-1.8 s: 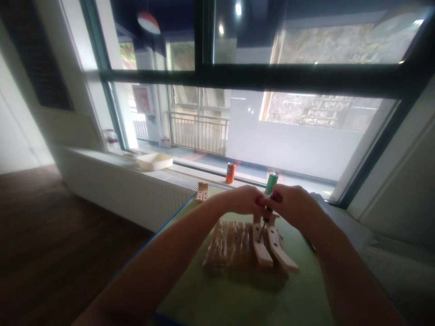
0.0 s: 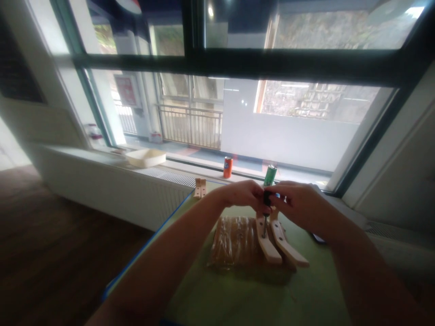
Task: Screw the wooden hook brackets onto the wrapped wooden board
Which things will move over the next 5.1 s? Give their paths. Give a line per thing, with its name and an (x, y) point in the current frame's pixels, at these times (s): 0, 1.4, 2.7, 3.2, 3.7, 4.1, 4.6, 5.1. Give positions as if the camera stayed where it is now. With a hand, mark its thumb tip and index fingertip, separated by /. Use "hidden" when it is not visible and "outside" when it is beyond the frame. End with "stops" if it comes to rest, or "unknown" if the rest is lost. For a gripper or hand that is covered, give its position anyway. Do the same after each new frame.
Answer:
left hand: (267, 212)/(272, 209) (273, 217)/(273, 213) (271, 216)/(275, 213) (269, 218)/(273, 214) (271, 221)/(275, 217) (273, 222)/(277, 222) stops
right hand: (275, 197)/(263, 195) (273, 195)/(279, 200) (276, 198)/(273, 201) (272, 200)/(274, 202) (275, 200)/(276, 203) (278, 206)/(271, 206) (279, 206)/(277, 208) (277, 207)/(269, 207)

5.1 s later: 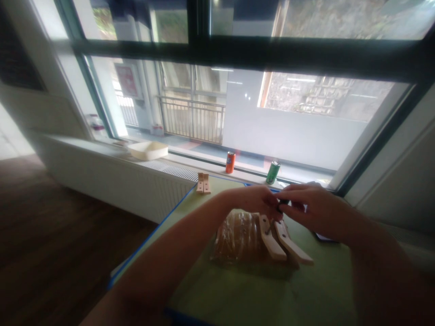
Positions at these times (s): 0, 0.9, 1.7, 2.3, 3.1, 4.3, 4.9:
black-handled screwdriver: (278, 209) (279, 212) (276, 212) (280, 216) (281, 219) (277, 217) (275, 215)
left hand: (279, 221)/(281, 220) (277, 222)/(277, 219) (278, 227)/(287, 228) (277, 226)/(286, 226) (279, 227)/(281, 231) (260, 204)/(260, 208) (261, 206)/(260, 210)
right hand: (284, 205)/(275, 205) (280, 197)/(286, 204) (283, 203)/(280, 206) (285, 203)/(285, 210) (279, 201)/(295, 213) (274, 203)/(286, 207) (271, 202)/(282, 204)

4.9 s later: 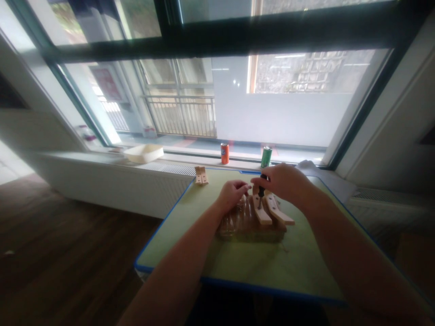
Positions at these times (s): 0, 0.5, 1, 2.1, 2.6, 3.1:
black-handled screwdriver: (261, 191) (265, 191) (325, 195) (287, 203) (287, 205) (287, 207)
left hand: (250, 186)/(251, 190) (249, 185)/(250, 188) (248, 196)/(245, 200) (250, 192)/(247, 197) (219, 180)/(214, 171) (210, 186)/(213, 185)
right hand: (255, 180)/(267, 181) (260, 180)/(277, 185) (316, 132)/(309, 138) (283, 190)/(281, 189) unknown

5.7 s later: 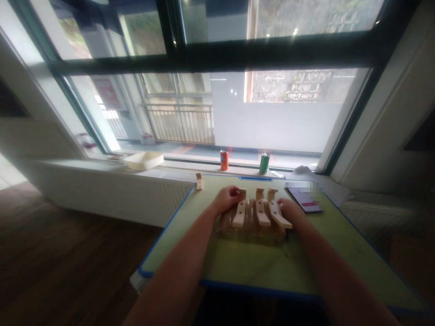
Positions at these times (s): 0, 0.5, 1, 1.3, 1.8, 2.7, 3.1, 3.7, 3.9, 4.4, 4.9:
black-handled screwdriver: (285, 232) (296, 213) (270, 203) (267, 205) (268, 209) (267, 210) (267, 210) (267, 208) (266, 199) (266, 182) (258, 171)
right hand: (277, 207)/(278, 208) (291, 192)/(291, 198) (248, 194)/(242, 197) (247, 199)/(244, 203) (248, 199)/(245, 204) (246, 201)/(243, 206) (245, 199)/(247, 204) (245, 199)/(245, 205) (247, 187)/(248, 190) (259, 160)/(265, 164) (262, 156)/(263, 146)

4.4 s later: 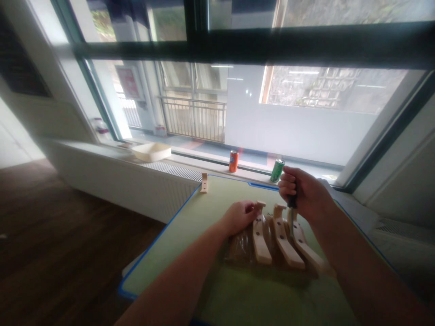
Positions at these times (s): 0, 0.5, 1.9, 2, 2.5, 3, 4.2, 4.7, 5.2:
black-handled screwdriver: (292, 201) (282, 185) (276, 201) (271, 202) (266, 200) (267, 199) (261, 201) (265, 199) hidden
right hand: (286, 170)/(293, 177) (292, 167)/(292, 153) (283, 176)/(297, 190) (279, 177)/(293, 190) (263, 176)/(280, 184) (263, 176)/(280, 184) (256, 178)/(269, 185) (261, 179)/(275, 185) (272, 184)/(288, 198)

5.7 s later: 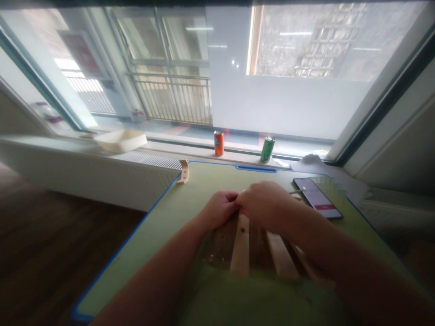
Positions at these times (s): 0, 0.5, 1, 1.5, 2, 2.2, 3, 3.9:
right hand: (248, 208)/(249, 215) (248, 200)/(256, 203) (261, 197)/(267, 201) (249, 209)/(248, 214) (246, 209)/(244, 216) (244, 204)/(257, 211) (231, 160)/(249, 178) (226, 156)/(245, 174)

